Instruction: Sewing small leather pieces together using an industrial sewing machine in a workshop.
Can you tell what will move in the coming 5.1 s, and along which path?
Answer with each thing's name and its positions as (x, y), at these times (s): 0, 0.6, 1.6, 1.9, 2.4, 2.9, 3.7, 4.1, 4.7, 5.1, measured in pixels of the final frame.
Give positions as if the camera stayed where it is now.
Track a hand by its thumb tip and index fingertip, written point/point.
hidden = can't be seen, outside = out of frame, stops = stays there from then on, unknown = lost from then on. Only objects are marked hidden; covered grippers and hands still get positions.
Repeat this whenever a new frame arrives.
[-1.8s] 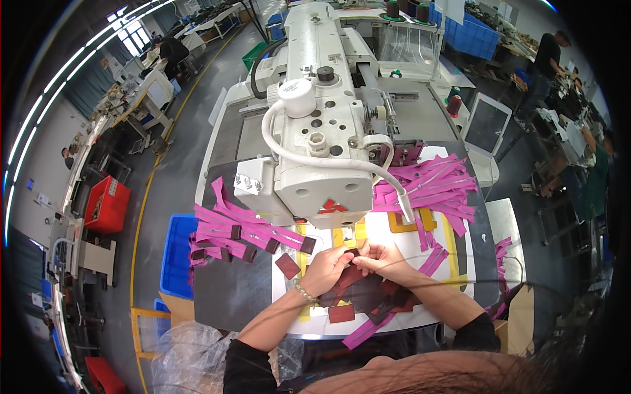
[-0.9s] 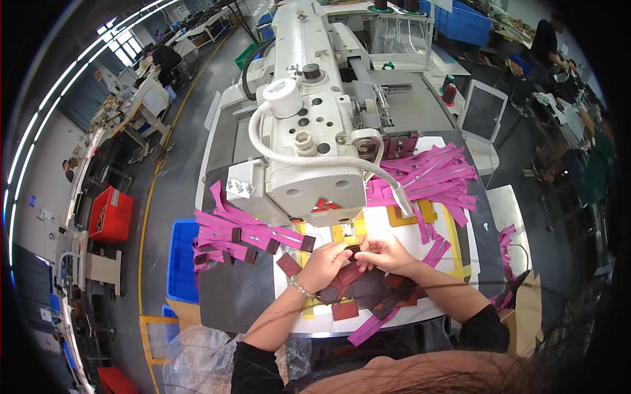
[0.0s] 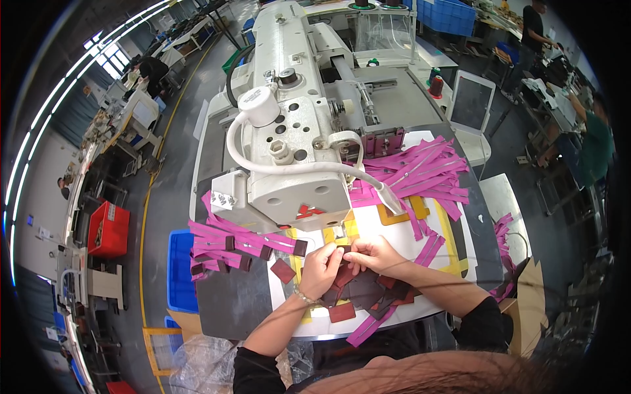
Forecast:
small dark red leather piece: (344, 251) (344, 253) (343, 257) (343, 253) (341, 232) stops
left hand: (341, 251)/(335, 258) (343, 254)/(345, 261) (340, 258)/(337, 265) (343, 257)/(339, 262) (342, 257)/(335, 255) (339, 257)/(341, 245) (334, 251)/(334, 236) stops
right hand: (346, 256)/(351, 263) (348, 256)/(352, 266) (345, 265)/(354, 269) (347, 261)/(352, 268) (343, 229)/(352, 242) (339, 228)/(350, 235) (364, 241)/(349, 234) (367, 244)/(350, 238) (377, 221)/(376, 209) (412, 183)/(411, 171)

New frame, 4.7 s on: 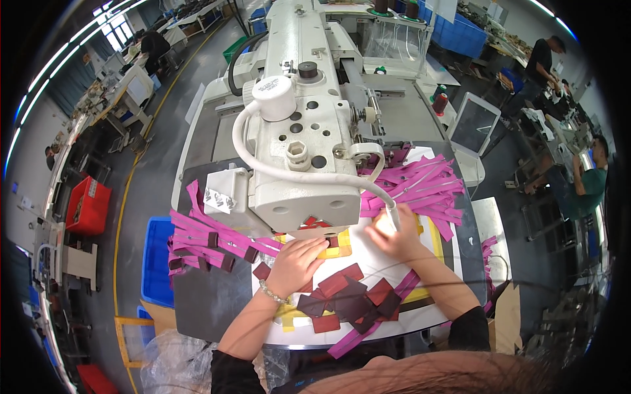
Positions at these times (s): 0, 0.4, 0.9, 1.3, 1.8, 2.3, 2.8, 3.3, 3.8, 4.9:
pink zipper: hidden (425, 198) (394, 239) (394, 234) (393, 234) (392, 235) (393, 233) (406, 232) (410, 227) (410, 228)
left hand: (322, 261)/(325, 244) (321, 260)/(326, 243) (322, 260)/(327, 242) (321, 260)/(326, 241) (322, 260)/(327, 241) (320, 261)/(322, 244) (333, 272)/(342, 252) (335, 276)/(344, 256) (332, 279)/(338, 263) (336, 281)/(337, 269)
right hand: (369, 233)/(371, 221) (409, 198)/(410, 187) (365, 241)/(366, 231) (369, 243)/(361, 238) (365, 243)/(345, 238) (354, 233)/(356, 215) (370, 247)/(357, 242) (375, 247)/(361, 244) stops

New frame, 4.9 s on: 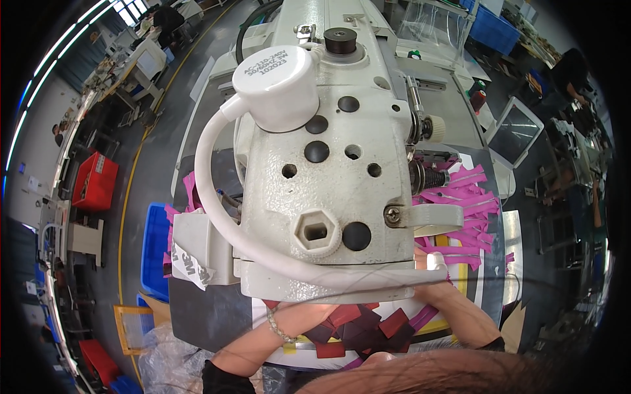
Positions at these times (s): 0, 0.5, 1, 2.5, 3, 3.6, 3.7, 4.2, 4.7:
pink zipper: (439, 259) (437, 260) (441, 259) (425, 253) stops
left hand: (347, 303)/(350, 290) (339, 304)/(342, 292) (337, 291)/(349, 276) (338, 277)/(345, 262) (338, 276)/(338, 258) (333, 276)/(339, 258) stops
right hand: (395, 273)/(377, 265) (391, 276)/(376, 266) (377, 281)/(370, 275) (365, 282)/(357, 266) (357, 277)/(354, 262) (358, 274)/(356, 263) (358, 275)/(356, 263) (355, 278)/(355, 268) (354, 276)/(353, 267)

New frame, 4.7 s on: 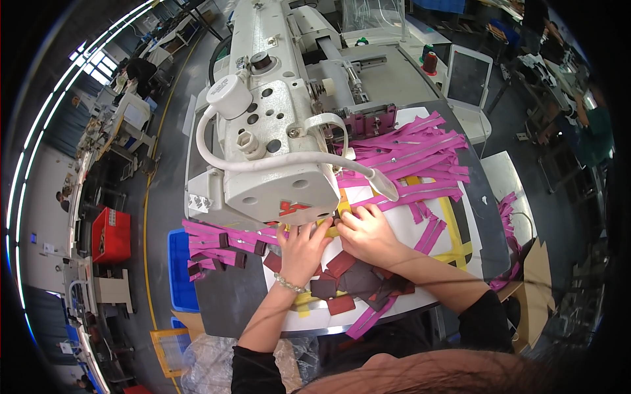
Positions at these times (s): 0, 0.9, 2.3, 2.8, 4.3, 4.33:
pink zipper: (402, 196) (402, 196) (402, 196) (401, 195) (404, 211) (406, 212)
left hand: (330, 242)/(329, 221) (320, 237)/(308, 227) (331, 242)/(309, 207) (331, 241)/(313, 216) (324, 231)/(320, 229) (324, 232)/(321, 229)
right hand: (347, 235)/(343, 226) (359, 226)/(350, 220) (357, 233)/(354, 226) (348, 206)/(348, 186) (359, 228)/(338, 221) (359, 231)/(338, 224)

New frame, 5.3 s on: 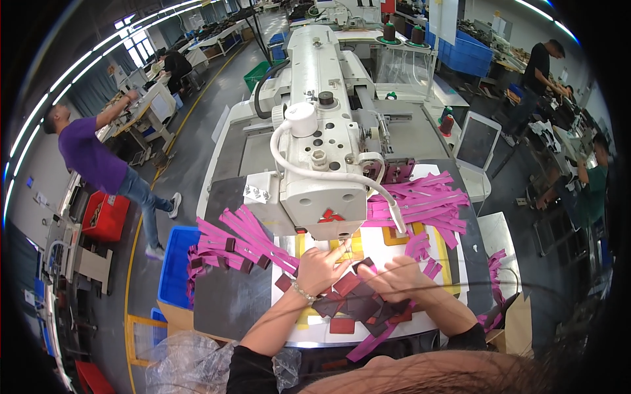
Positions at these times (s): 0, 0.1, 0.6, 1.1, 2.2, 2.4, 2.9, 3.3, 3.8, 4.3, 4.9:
small dark red leather piece: (364, 266) (366, 280) (338, 271) (339, 270) (339, 260) (338, 260) (338, 261) (340, 269) (343, 268) (343, 266) (298, 263)
pink zipper: (404, 265) (398, 278) (368, 283) (367, 282) (372, 281) (372, 279) (371, 281) (369, 285) (370, 285) (373, 284) (325, 284)
left hand: (346, 260)/(347, 243) (347, 268)/(349, 248) (326, 262)/(333, 240) (333, 264)/(335, 242) (331, 257)/(331, 246) (331, 258)/(330, 246) (329, 256)/(331, 248) (329, 260)/(331, 255) (326, 259)/(331, 245) (334, 274)/(340, 245) (297, 259)/(292, 253)
right hand: (374, 278)/(363, 267) (370, 292)/(358, 285) (349, 298)/(329, 285) (349, 295)/(336, 284) (349, 281)/(354, 283) (349, 281)/(354, 282) (347, 280)/(346, 280) (348, 282)/(344, 283) (350, 279)/(343, 281) (351, 277)/(345, 278) (348, 289)/(350, 277)

